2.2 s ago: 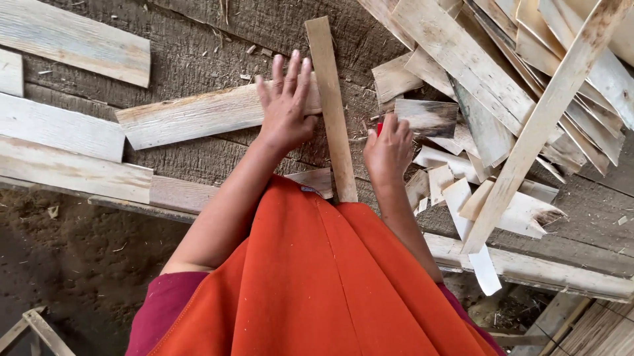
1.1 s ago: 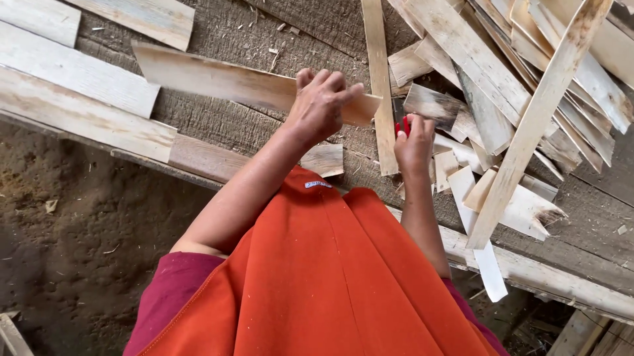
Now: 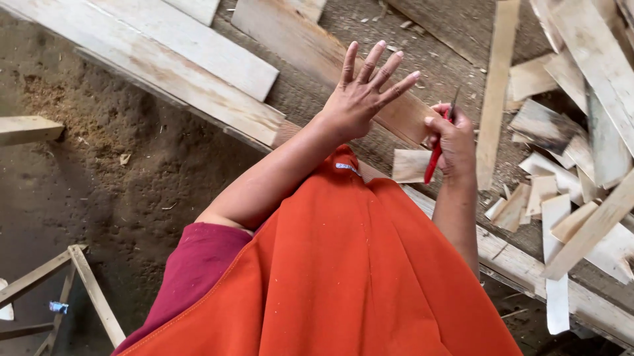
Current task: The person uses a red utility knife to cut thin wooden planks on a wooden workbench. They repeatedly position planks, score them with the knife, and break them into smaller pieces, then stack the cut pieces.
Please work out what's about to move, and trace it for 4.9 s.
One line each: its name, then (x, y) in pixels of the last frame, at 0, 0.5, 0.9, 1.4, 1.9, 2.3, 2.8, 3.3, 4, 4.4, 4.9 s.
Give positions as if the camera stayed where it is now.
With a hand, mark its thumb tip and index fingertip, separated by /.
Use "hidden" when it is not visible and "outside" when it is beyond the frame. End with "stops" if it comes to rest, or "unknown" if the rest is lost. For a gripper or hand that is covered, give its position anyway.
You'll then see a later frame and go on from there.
red utility knife: (439, 143) (360, 87) (371, 63) outside outside outside outside outside outside outside outside
thin pale plank with orange-brown streak: (332, 64) (283, 35) (309, 5) outside outside outside outside outside outside outside outside
left hand: (361, 104)/(418, 76) (329, 80)/(351, 28) (280, 56)/outside outside outside outside outside outside outside outside outside
right hand: (427, 118)/(436, 113) (334, 92)/(366, 63) (347, 79)/(379, 40) outside outside outside outside outside outside outside outside

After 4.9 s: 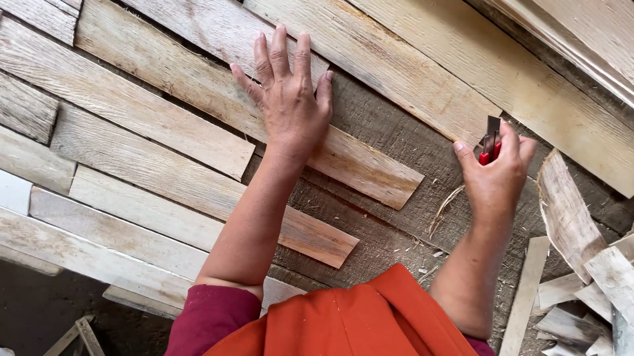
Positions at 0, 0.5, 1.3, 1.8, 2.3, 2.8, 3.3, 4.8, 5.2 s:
red utility knife: (489, 147) (489, 148) (466, 136) (344, 107) (308, 78) (308, 67) (324, 88) (406, 109) (476, 152)
left hand: (330, 74)/(306, 35) (327, 74)/(305, 35) (294, 67)/(270, 25) (226, 41)/(191, 5) (230, 45)/(186, 3) (234, 39)/(189, 3) (234, 43)/(189, 3) (316, 63)/(290, 15) (412, 134)/(417, 94)
right hand: (459, 145)/(499, 127) (458, 145)/(496, 128) (451, 140)/(466, 133) (295, 83)/(283, 53) (272, 60)/(256, 32) (281, 49)/(255, 28) (286, 70)/(281, 40) (400, 111)/(409, 91) (468, 155)/(484, 140)

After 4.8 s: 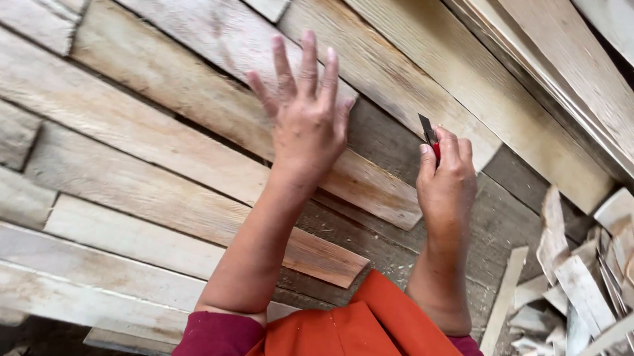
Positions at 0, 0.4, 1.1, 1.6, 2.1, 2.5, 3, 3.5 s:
red utility knife: (433, 144) (485, 182) (478, 213) (456, 260) (431, 230) (427, 229) (430, 234) (413, 273)
left hand: (353, 97)/(334, 49) (432, 166)/(440, 130) (400, 209)/(423, 189) (382, 278)/(400, 251) (382, 235)/(379, 200) (382, 230)/(377, 192) (382, 229)/(380, 194) (384, 303)/(398, 287)
right hand: (427, 147)/(436, 129) (479, 185)/(491, 172) (467, 226)/(486, 209) (451, 276)/(460, 259) (400, 244)/(438, 210) (398, 240)/(430, 210) (399, 243)/(435, 212) (405, 281)/(420, 272)

